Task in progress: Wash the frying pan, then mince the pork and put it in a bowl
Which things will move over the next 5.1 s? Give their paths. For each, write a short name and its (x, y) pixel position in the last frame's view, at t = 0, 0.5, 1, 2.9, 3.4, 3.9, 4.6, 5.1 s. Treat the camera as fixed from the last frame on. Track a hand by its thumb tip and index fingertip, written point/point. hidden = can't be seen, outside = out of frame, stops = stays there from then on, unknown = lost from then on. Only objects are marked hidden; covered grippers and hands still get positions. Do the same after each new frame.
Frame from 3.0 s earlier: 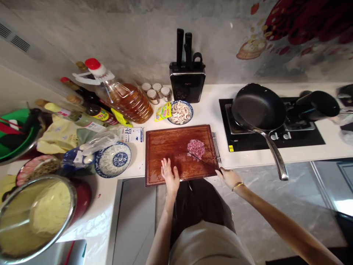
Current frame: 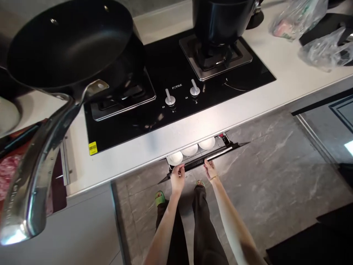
minced pork: (8, 171) (8, 171) (8, 171) (8, 171) (8, 171) (8, 171) (7, 179) outside
black dish drawer: (203, 159) (214, 173) (214, 133) (214, 133) (214, 133) (214, 133) hidden hidden
small white bowl: (190, 150) (196, 161) (149, 216) outside outside outside hidden outside
left hand: (183, 168)/(185, 165) (196, 170)/(198, 173) (157, 243)/(155, 238) unknown
right hand: (205, 158)/(205, 159) (214, 180)/(216, 179) unknown

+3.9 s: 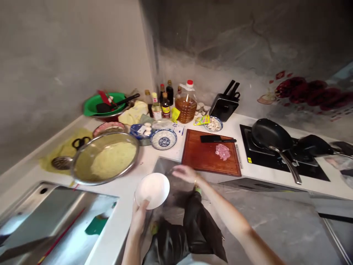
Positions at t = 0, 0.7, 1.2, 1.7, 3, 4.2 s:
minced pork: (223, 152) (222, 151) (221, 151) (215, 148) (206, 156) (208, 155)
small white bowl: (153, 191) (161, 162) (200, 149) (213, 149) (207, 155) (209, 151)
left hand: (148, 198)/(143, 188) (164, 178)/(147, 168) (198, 156)/(190, 150) (208, 148)/(205, 148) (203, 154)/(199, 155) (205, 152)/(203, 152)
right hand: (187, 166)/(187, 161) (219, 152)/(220, 145) (222, 154)/(220, 151) (218, 147)/(214, 143) (221, 149)/(219, 149) (209, 155)/(203, 152)

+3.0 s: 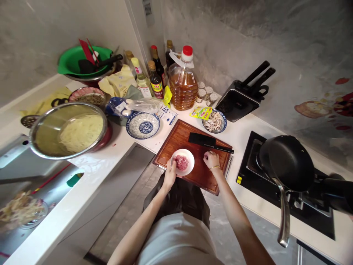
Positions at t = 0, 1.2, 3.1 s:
minced pork: (181, 162) (182, 164) (155, 129)
small white bowl: (183, 162) (185, 160) (155, 127)
empty blue-and-white patterned dish: (143, 125) (143, 125) (124, 133)
left hand: (175, 161)/(175, 158) (176, 162)/(178, 158) (145, 143)/(149, 141)
right hand: (206, 157)/(205, 156) (180, 166)/(176, 159) (139, 139)/(138, 140)

